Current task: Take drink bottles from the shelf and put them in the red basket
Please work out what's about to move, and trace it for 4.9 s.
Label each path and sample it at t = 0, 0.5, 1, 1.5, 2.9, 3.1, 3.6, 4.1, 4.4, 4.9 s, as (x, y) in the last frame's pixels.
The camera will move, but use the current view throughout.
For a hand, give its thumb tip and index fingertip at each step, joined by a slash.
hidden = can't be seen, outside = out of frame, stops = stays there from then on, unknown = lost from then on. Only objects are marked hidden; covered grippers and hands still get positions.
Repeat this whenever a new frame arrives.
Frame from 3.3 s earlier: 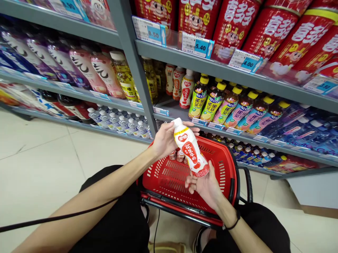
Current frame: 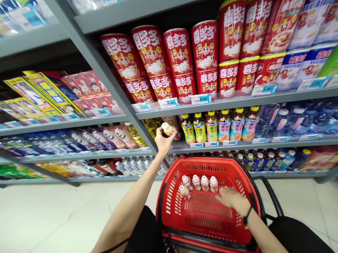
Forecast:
white and red drink bottle: (171, 131) (188, 174) (191, 176) (189, 176) (188, 184) stops
left hand: (174, 131)/(164, 127) (183, 161)/(183, 153) (193, 176)/(193, 162) (191, 176)/(192, 163) (186, 178)/(189, 168) (186, 177)/(190, 168) (187, 177)/(190, 168) (188, 178)/(192, 168) stops
right hand: (217, 197)/(219, 197) (202, 174)/(190, 187) (195, 189)/(198, 183) unknown

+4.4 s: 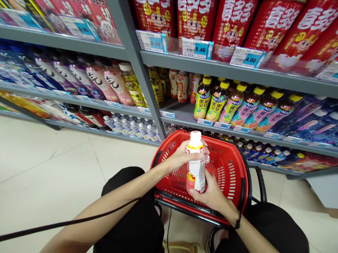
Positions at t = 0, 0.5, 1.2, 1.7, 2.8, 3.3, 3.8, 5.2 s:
white and red drink bottle: (196, 162) (196, 163) (196, 158) (206, 151) (195, 151) (200, 147) (196, 156) (187, 164)
left hand: (205, 157)/(206, 147) (205, 158)/(208, 148) (191, 135)/(203, 133) (189, 132)/(199, 131) (168, 121)/(192, 122) (177, 124)/(193, 125) (193, 141)/(183, 148) (189, 164)/(188, 160)
right hand: (189, 190)/(192, 170) (190, 190)/(192, 171) (196, 179)/(198, 166) (221, 158)/(203, 171) (210, 173)/(220, 161) (210, 168)/(222, 154) (210, 163)/(209, 169) (206, 177)/(208, 174)

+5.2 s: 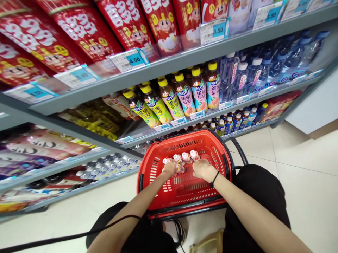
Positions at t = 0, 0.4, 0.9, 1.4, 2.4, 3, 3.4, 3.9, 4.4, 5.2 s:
green Nestea bottle with yellow cap: (143, 110) (143, 110) (143, 111) (114, 129) (152, 159) (154, 160) (159, 157) (159, 158) (152, 163) (154, 169)
left hand: (178, 168)/(176, 164) (164, 135)/(164, 135) (150, 114)/(141, 110) (128, 132)/(113, 124) (136, 148)/(142, 138) (129, 152)/(140, 136) (137, 152)/(143, 137) (139, 154)/(143, 138) (131, 157)/(140, 138) (133, 162)/(146, 147)
right hand: (191, 173)/(192, 169) (192, 177)/(195, 172) (191, 180)/(193, 175) (182, 169)/(183, 169) (161, 170)/(162, 166) (169, 163)/(162, 176) (175, 157)/(161, 177) (174, 158)/(163, 178) (166, 168)/(163, 174) (164, 187)/(168, 170)

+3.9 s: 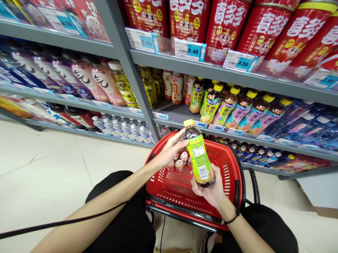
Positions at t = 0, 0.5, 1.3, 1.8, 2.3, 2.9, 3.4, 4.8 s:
green Nestea bottle with yellow cap: (199, 154) (193, 156) (189, 162) (188, 162) (188, 160) (195, 158) (192, 151) (194, 167)
left hand: (189, 141)/(191, 127) (187, 142)/(192, 126) (189, 148)/(199, 139) (191, 150)/(200, 143) (189, 147)/(198, 140) (187, 135)/(190, 132) (182, 128)/(187, 128) (193, 167)/(196, 155)
right hand: (210, 162)/(192, 175) (202, 168)/(191, 170) (183, 183)/(190, 168) (182, 185)/(187, 167) (184, 185)/(189, 167) (210, 164)/(189, 178) (212, 163)/(196, 168) (203, 168)/(200, 173)

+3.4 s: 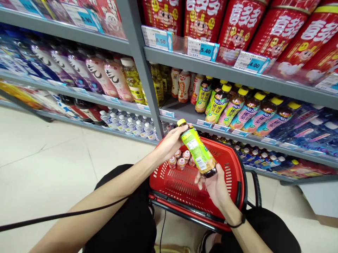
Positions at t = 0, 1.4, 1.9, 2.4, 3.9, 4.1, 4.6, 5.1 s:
green Nestea bottle with yellow cap: (198, 149) (197, 165) (195, 168) (193, 170) (199, 171) (199, 171) hidden hidden
green Nestea bottle with yellow cap: (219, 104) (219, 104) (219, 104) (219, 104) (216, 107) (209, 105) (201, 157) (198, 162)
left hand: (188, 126)/(193, 126) (197, 165)/(199, 153) unknown
right hand: (216, 162)/(200, 166) (206, 167)/(203, 172) (206, 183)/(208, 180) (207, 182)/(209, 180) (209, 187)/(208, 185) (211, 177)/(207, 175) (207, 161)/(194, 162) (202, 168)/(191, 166)

